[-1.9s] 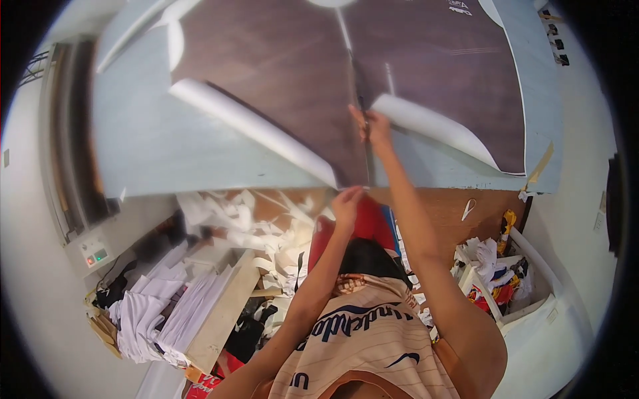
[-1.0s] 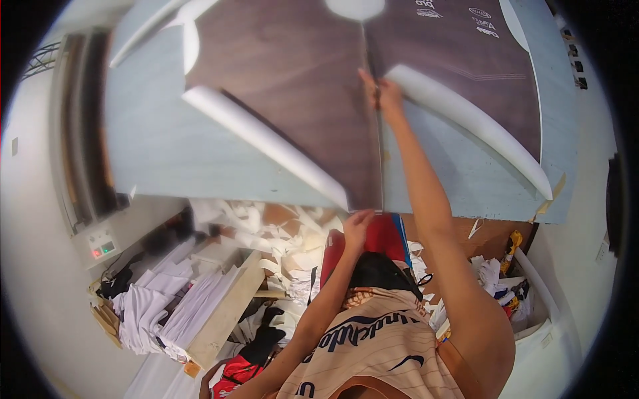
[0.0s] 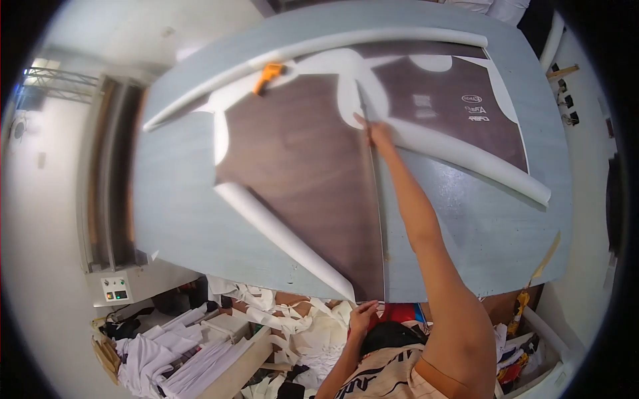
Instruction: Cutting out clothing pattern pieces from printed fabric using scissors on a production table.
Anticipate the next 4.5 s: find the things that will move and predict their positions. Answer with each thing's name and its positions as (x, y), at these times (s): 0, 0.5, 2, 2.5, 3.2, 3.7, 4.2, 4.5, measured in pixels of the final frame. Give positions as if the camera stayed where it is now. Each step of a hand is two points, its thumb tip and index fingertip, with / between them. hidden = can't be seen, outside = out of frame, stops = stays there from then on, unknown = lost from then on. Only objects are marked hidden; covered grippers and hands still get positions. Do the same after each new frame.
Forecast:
large black scissors: (364, 112) (364, 101) (316, 211) (199, 88) (301, 2) (251, 55) (266, 25) (295, 28)
brown shirt pattern piece: (305, 170) (308, 163) (258, 154) (216, 173) (278, 164) (281, 172) (288, 172) (283, 179)
large printed pattern sheet: (419, 65) (419, 65) (316, 6) (217, 44) (294, 36) (299, 45) (297, 52) (308, 52)
orange infrared thermometer gun: (269, 76) (269, 76) (269, 76) (269, 76) (269, 76) (261, 74) (272, 42) (267, 40)
white curved offcut: (347, 102) (347, 102) (304, 88) (248, 114) (335, 112) (346, 125) (361, 130) (353, 132)
left hand: (376, 305)/(377, 301) (371, 292)/(369, 293) (292, 302)/(289, 298) (248, 333)/(246, 326) (313, 324)/(311, 318) (317, 327)/(314, 321) (323, 327)/(320, 321) (313, 321)/(305, 327)
right hand: (359, 117)/(369, 132) (355, 102)/(366, 113) (333, 238)/(361, 242) (198, 110)/(216, 106) (300, 21)/(310, 21) (264, 64)/(269, 56) (274, 36)/(281, 32) (299, 37)/(312, 34)

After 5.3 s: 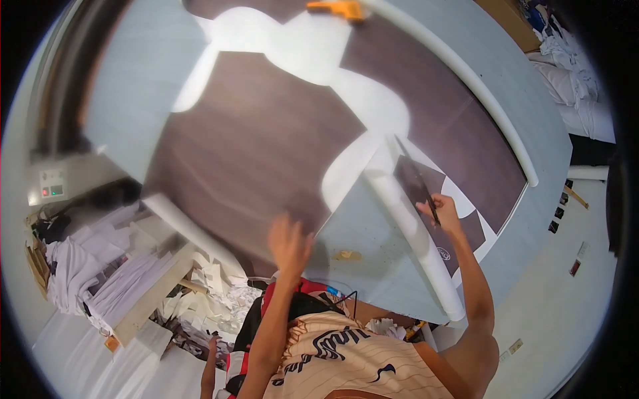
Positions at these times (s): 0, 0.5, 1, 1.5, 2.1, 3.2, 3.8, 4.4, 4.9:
large black scissors: (423, 187) (408, 188) (400, 178) (391, 161) (374, 134) (307, 66) (275, 49) (224, 46) (305, 102)
brown shirt pattern piece: (250, 155) (257, 152) (254, 159) (260, 156) (259, 147) (242, 147) (234, 151) (227, 160) (221, 193)
white curved offcut: (344, 172) (358, 155) (352, 161) (352, 160) (352, 158) (346, 162) (345, 166) (340, 174) (345, 172)
left hand: (305, 235)/(295, 221) (346, 190)/(355, 167) (346, 188)/(349, 181) (345, 186)/(348, 180) (347, 183)/(349, 179) (341, 189)/(343, 178) (342, 191)/(344, 179) (345, 193)/(346, 181) (345, 187)/(343, 170)
right hand: (417, 203)/(427, 210) (409, 209)/(415, 214) (404, 201)/(410, 203) (394, 183)/(402, 185) (377, 155)/(389, 161) (316, 74)/(336, 81) (281, 54)/(302, 55) (228, 55)/(247, 48) (309, 148)/(321, 153)

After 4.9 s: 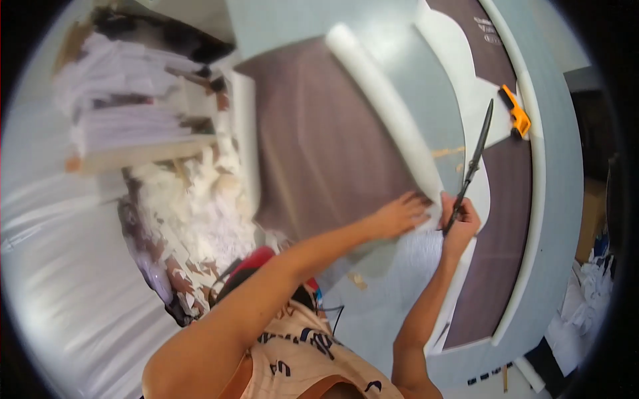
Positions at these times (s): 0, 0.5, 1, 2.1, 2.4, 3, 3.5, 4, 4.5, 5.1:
large black scissors: (473, 166) (386, 232) (391, 280) (303, 310) (299, 302) (334, 307) (336, 317) (339, 303) (340, 299) (340, 278)
brown shirt pattern piece: (324, 140) (307, 191) (330, 217) (349, 157) (341, 160) (349, 178) (352, 205) (357, 209) (355, 210) (359, 195)
white curved offcut: (424, 221) (364, 291) (319, 307) (313, 230) (315, 245) (326, 236) (325, 240) (328, 243) (325, 246) (321, 243)
left hand: (416, 233)/(427, 221) (359, 289)/(375, 297) (318, 258)/(334, 242) (346, 161)/(365, 134) (314, 211)/(316, 197) (328, 271)/(330, 274) (334, 273)/(335, 275) (334, 277)/(336, 279) (333, 280)/(334, 282) (327, 279)/(331, 280)
right hand: (444, 194)/(446, 205) (363, 256)/(368, 256) (370, 286)/(376, 293) (285, 321)/(294, 320) (279, 310)/(285, 317) (320, 314)/(321, 319) (327, 332)/(327, 337) (329, 318)/(331, 323) (332, 313)/(336, 318) (333, 294)/(340, 296)

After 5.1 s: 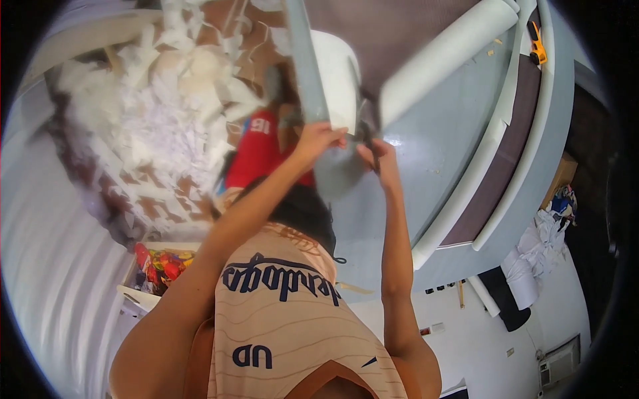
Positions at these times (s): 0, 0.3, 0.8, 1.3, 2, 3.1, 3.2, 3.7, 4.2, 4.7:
large black scissors: (365, 125) (360, 137) (379, 192) (374, 137) (359, 95) (371, 56) (370, 58) (348, 155) (377, 189) (326, 188)
brown shirt pattern piece: (399, 30) (405, 33) (411, 29) (412, 28) (385, 8) (385, 1) (384, 1) (369, 4) (363, 26) outside
white curved offcut: (336, 80) (336, 80) (337, 75) (338, 80) (321, 78) (319, 87) (321, 86) hidden hidden hidden
left hand: (343, 129)/(346, 131) (342, 129)/(344, 132) (344, 113)/(346, 119) (341, 114)/(346, 119) (326, 115)/(331, 120) (325, 121)/(330, 126) (324, 121)/(329, 126) (215, 77)/(204, 59) (299, 59)/(350, 27) (390, 24)/(414, 5)
right hand: (356, 147)/(362, 152) (354, 164)/(359, 170) (374, 234)/(383, 235) (374, 172)/(378, 179) (363, 132)/(380, 137) (385, 86)/(411, 78) (384, 91)/(411, 84) (336, 184)/(344, 190) (337, 205)/(333, 212) (288, 201)/(286, 211)

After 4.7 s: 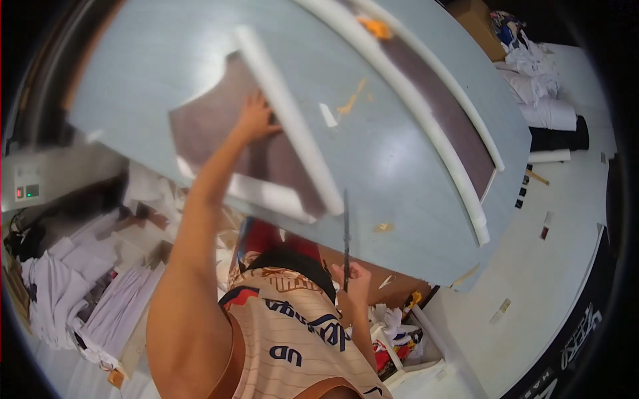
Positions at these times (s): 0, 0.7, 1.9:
large black scissors: (346, 241) (340, 196) (310, 272)
brown shirt pattern piece: (250, 140) (320, 165) (314, 176)
left hand: (282, 127)/(276, 100) (264, 218)/(251, 206) (269, 188)/(266, 171)
right hand: (335, 266)/(339, 272) (324, 217)/(330, 215) (299, 290)/(305, 289)

